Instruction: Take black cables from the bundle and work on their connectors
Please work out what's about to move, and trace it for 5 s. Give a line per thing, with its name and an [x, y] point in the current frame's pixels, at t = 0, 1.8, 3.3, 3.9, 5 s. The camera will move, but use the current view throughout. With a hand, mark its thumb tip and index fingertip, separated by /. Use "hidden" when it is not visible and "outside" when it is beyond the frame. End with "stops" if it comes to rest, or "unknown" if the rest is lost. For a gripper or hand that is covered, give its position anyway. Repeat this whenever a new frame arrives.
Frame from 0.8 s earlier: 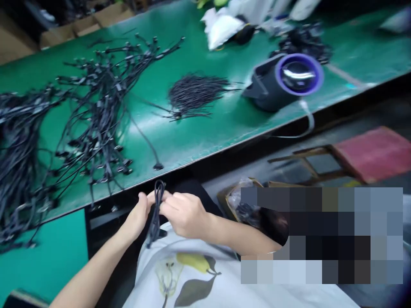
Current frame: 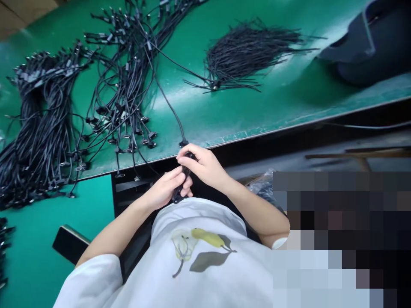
black cable with connectors: [157, 84] [157, 84] [87, 99] [126, 135] [148, 144]
right hand: [182, 158]/[180, 155] outside [180, 48]/[177, 58] [149, 132]/[157, 131] [179, 153]/[180, 152]

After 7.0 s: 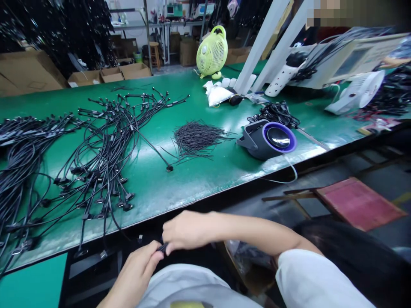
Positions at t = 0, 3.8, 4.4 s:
black cable with connectors: [162, 249] [167, 234] [154, 218]
left hand: [160, 247]/[158, 259] [170, 234]/[170, 226] [153, 221]/[154, 214]
right hand: [165, 229]/[170, 225] [174, 233]/[171, 234] [168, 226]/[164, 217]

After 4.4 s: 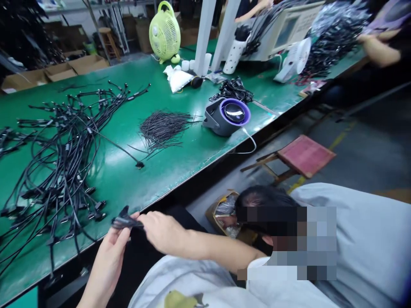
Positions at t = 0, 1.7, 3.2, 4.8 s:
gray and purple desk fan: [227, 116] [216, 117] [113, 164] [113, 164]
left hand: [126, 225]/[129, 217] [130, 231]/[137, 224] [60, 244]/[54, 233] outside
right hand: [146, 224]/[141, 217] [211, 125]/[223, 98] [95, 200]/[89, 201] [121, 209]/[98, 187]

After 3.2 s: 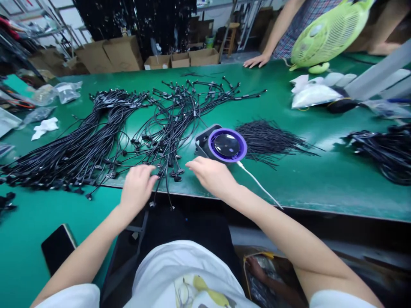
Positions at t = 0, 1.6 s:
left hand: [158, 177]/[156, 169] [140, 177]/[134, 185]
right hand: [193, 166]/[185, 164] [265, 193]/[253, 165]

